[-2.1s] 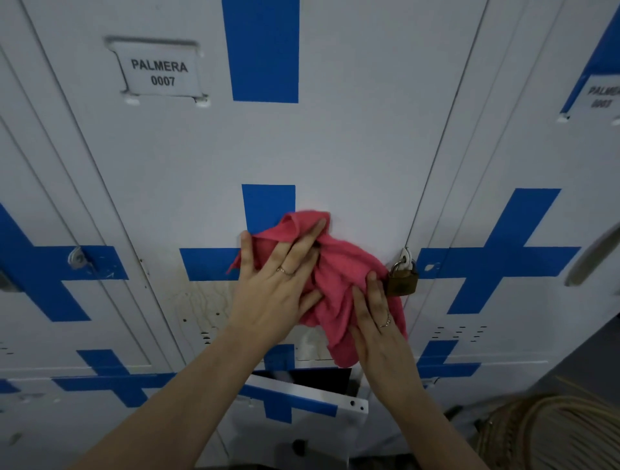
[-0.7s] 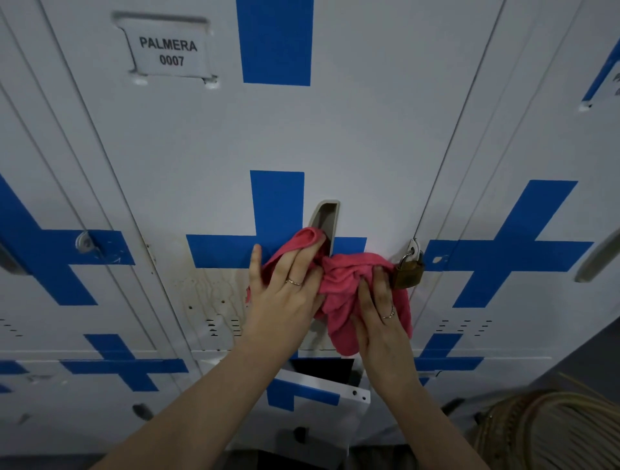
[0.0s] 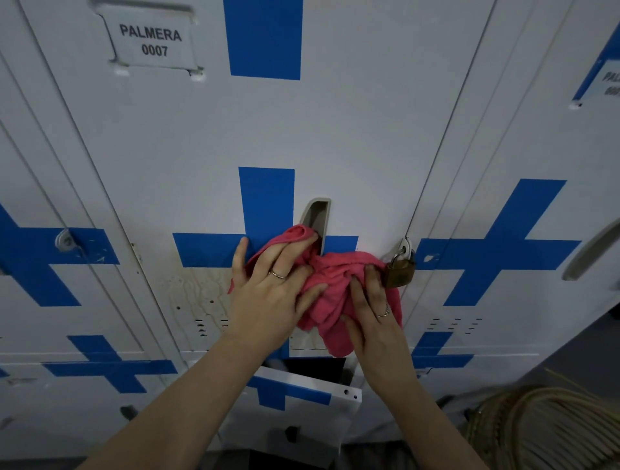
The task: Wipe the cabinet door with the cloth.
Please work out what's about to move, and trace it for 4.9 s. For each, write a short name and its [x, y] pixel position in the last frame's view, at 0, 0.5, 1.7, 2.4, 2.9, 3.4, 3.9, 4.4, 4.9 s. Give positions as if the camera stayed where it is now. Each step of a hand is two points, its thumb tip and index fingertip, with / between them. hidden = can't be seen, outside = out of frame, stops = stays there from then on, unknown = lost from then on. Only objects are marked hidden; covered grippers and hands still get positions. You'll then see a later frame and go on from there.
pink cloth: [329, 283] [331, 281] [329, 282] [338, 246] [332, 270] [332, 275] stops
left hand: [321, 274]/[304, 268] [322, 263]/[300, 265] [319, 266]/[305, 266] [331, 221]/[322, 215] [325, 243]/[318, 246] [326, 255]/[314, 255] [327, 244]/[309, 261] [342, 249]/[317, 261] [334, 246]/[316, 260]
right hand: [343, 311]/[350, 267] [342, 315]/[354, 265] [339, 313]/[350, 268] [335, 293]/[354, 247] [332, 302]/[351, 255] [345, 309]/[356, 266] [348, 302]/[355, 266] [345, 305]/[352, 266] [341, 307]/[346, 270]

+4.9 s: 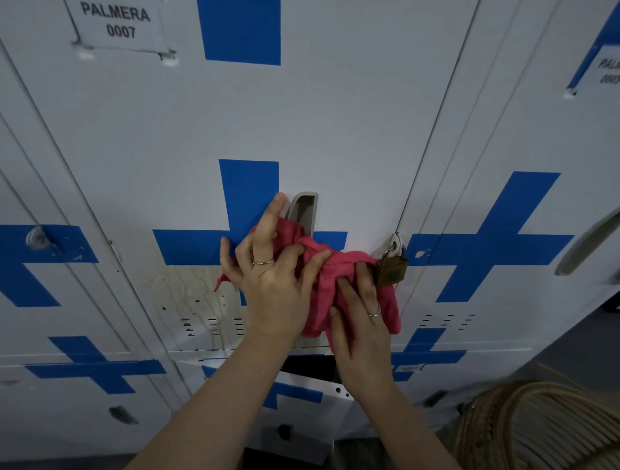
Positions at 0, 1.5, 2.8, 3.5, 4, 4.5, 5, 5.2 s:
pink cloth: [323, 276] [319, 294] [298, 279] [286, 253] [285, 294] [276, 261] [288, 268] [293, 276]
left hand: [323, 242]/[306, 257] [318, 268]/[297, 285] [201, 132]/[185, 73] stops
right hand: [331, 305]/[336, 267] [333, 324]/[339, 278] [305, 281]/[316, 238] [287, 251]/[307, 227] [292, 304]/[304, 290] [300, 254]/[312, 234] [319, 269]/[331, 254] [328, 266]/[336, 255]

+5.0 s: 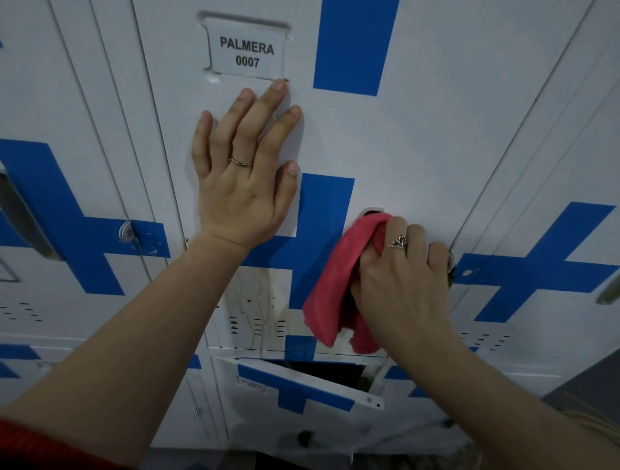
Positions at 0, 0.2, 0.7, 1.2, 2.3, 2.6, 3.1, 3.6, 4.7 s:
pink cloth: [342, 276] [347, 284] [347, 283] [351, 274] [334, 311] [330, 311] [331, 312] [356, 323] [350, 225]
right hand: [371, 280]/[386, 267] [381, 278]/[391, 268] [359, 236]/[382, 250] [371, 235]/[392, 238] [346, 273]/[350, 275] [342, 312]/[356, 278] [337, 303]/[351, 262] [373, 305]/[369, 286] [336, 226]/[355, 206]

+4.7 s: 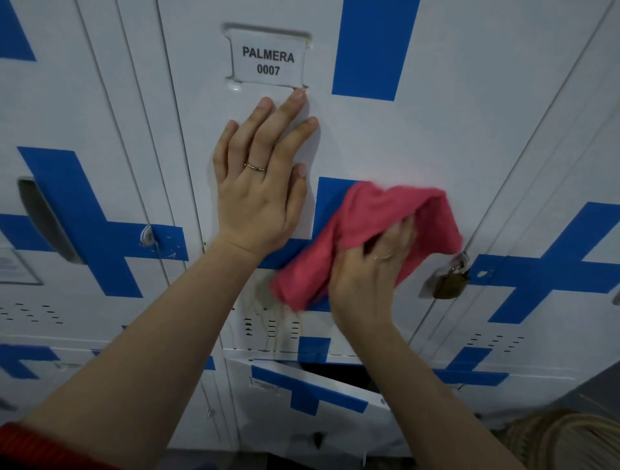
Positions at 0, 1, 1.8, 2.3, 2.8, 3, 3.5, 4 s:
pink cloth: [366, 228] [282, 285] [260, 279] [267, 327] [252, 322] [301, 338] [281, 334] [284, 337]
left hand: [295, 156]/[305, 113] [204, 150]/[197, 102] [184, 151]/[186, 99] [182, 148]/[180, 103] [181, 146]/[179, 103] [182, 148]/[181, 104] [186, 148]/[186, 104] [181, 147]/[178, 102]
right hand: [353, 229]/[370, 209] [266, 317]/[256, 271] [244, 298]/[227, 264] [257, 366]/[238, 330] [241, 367]/[227, 316] [286, 381]/[275, 331] [275, 374]/[254, 327] [257, 377]/[269, 331]

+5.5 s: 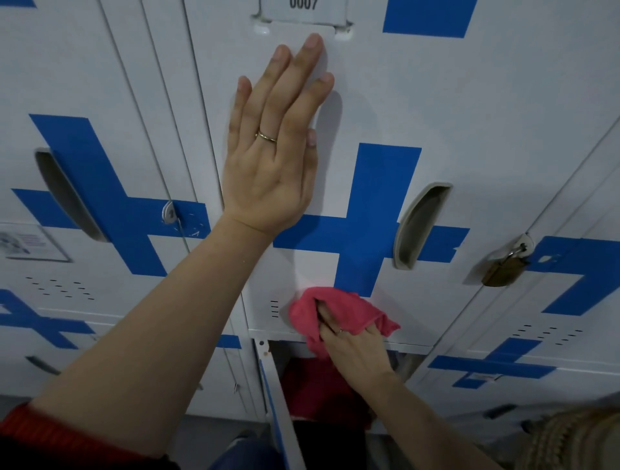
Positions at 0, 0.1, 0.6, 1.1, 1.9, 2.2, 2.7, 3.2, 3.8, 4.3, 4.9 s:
pink cloth: [339, 315] [324, 314] [273, 385] [282, 369] [372, 369] [407, 331] [411, 345] [429, 344] [411, 307] [436, 300] [430, 263]
white locker door with blue tape: [281, 417] [281, 417] [329, 420] [337, 403] [334, 397] [338, 400] stops
left hand: [300, 119]/[322, 66] [302, 119]/[323, 66] [301, 121]/[322, 68] [301, 121]/[322, 70] [301, 124]/[321, 73] [298, 123]/[319, 72] [300, 125]/[318, 76] [301, 122]/[323, 75] [304, 123]/[323, 76] [300, 127]/[318, 81] [302, 128]/[318, 78]
right hand: [333, 353]/[313, 304] [317, 353]/[301, 304] [289, 342]/[283, 331] [279, 362]/[281, 332] [382, 370]/[383, 350] [376, 330]/[401, 309] [377, 345]/[410, 331] [394, 345]/[417, 340] [387, 340]/[389, 289] [395, 298]/[440, 277] [381, 262]/[428, 230]

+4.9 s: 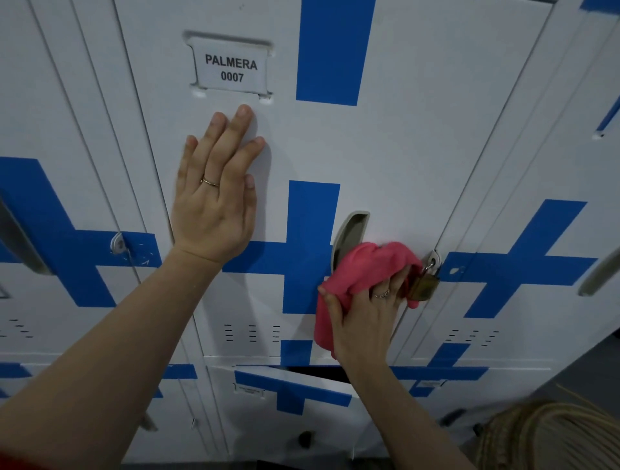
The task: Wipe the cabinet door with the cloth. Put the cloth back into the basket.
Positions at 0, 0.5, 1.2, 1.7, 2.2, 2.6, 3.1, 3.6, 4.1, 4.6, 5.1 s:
pink cloth: [364, 279] [366, 245] [364, 244] [355, 245] [350, 291] [349, 301] [379, 345] [346, 312] [355, 387] [371, 370] [542, 460]
left hand: [240, 167]/[250, 129] [239, 166]/[249, 129] [238, 168]/[248, 129] [239, 168]/[249, 130] [240, 167]/[248, 127] [240, 166]/[249, 127] [241, 186]/[252, 147] [244, 187]/[252, 145] [342, 297]/[353, 266] [343, 353]/[317, 341] [452, 403]/[432, 364]
right hand: [323, 280]/[363, 250] [316, 241]/[361, 218] [330, 240]/[368, 219] [325, 253]/[349, 217] [330, 345]/[337, 276] [322, 346]/[341, 285] [375, 315]/[382, 324] [305, 367]/[342, 281] [361, 325]/[326, 312] [394, 348]/[387, 354] [619, 446]/[596, 431]

